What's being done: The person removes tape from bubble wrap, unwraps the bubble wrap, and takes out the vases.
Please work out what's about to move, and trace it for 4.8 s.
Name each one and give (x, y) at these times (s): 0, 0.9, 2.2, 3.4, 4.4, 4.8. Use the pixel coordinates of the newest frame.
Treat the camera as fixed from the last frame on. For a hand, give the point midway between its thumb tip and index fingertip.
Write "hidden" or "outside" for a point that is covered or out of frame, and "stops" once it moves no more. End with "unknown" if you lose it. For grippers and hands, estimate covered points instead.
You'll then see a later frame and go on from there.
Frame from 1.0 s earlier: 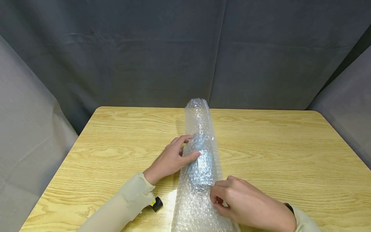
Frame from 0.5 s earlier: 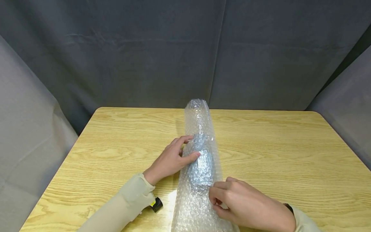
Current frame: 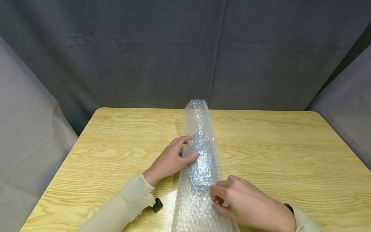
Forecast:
right hand: (219, 203) (218, 204) (217, 207) stops

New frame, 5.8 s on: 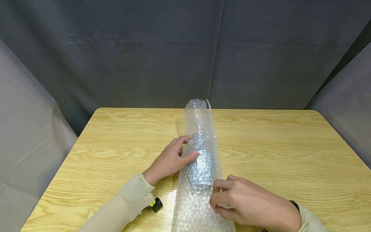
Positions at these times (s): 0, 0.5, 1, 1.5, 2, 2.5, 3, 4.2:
clear bubble wrap sheet: (200, 173) (200, 173) (201, 173) (202, 173) (204, 173) (205, 173) (208, 173) (210, 173)
right hand: (217, 208) (219, 206) (220, 204) (223, 200) (224, 192) (226, 186) (231, 180) (239, 171)

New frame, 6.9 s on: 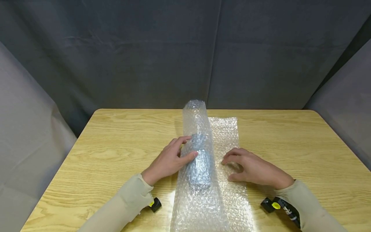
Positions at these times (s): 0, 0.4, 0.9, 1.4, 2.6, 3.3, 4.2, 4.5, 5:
light blue ceramic vase: (199, 162) (199, 162) (199, 162) (199, 162) (196, 162) (192, 162) (186, 163) stops
left hand: (200, 143) (200, 143) (200, 141) (217, 155) (210, 156) (200, 155) (187, 155) (187, 154) (197, 156)

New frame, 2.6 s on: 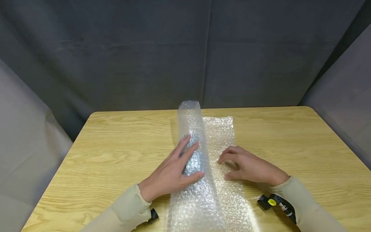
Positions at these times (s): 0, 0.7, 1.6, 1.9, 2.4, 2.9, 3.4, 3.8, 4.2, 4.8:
clear bubble wrap sheet: (207, 173) (205, 172) (201, 173) (201, 173) (201, 173) (200, 173) (200, 172) stops
light blue ceramic vase: (192, 162) (188, 162) (182, 163) stops
left hand: (206, 156) (196, 155) (183, 155) (183, 155) (193, 156) (192, 157) (189, 157) (185, 157) (182, 158) (177, 157)

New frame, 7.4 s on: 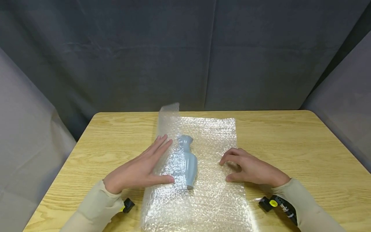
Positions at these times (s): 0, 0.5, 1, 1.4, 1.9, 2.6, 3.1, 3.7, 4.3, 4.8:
clear bubble wrap sheet: (197, 173) (195, 173) (191, 173) (188, 173) (185, 173) (183, 174) (181, 174) (180, 174) (177, 174) (176, 175)
left hand: (179, 157) (172, 157) (163, 157) (153, 154) (143, 152) (135, 155) (133, 161) (128, 168) (127, 172) (129, 168)

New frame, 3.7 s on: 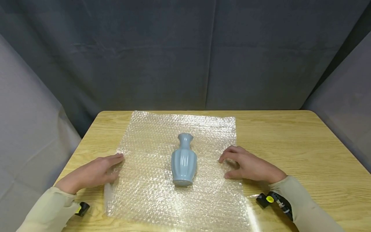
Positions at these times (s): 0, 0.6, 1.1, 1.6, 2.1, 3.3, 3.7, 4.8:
left hand: (130, 164) (129, 168) (131, 165) (126, 160) (128, 152) (169, 141) (174, 140) (166, 147)

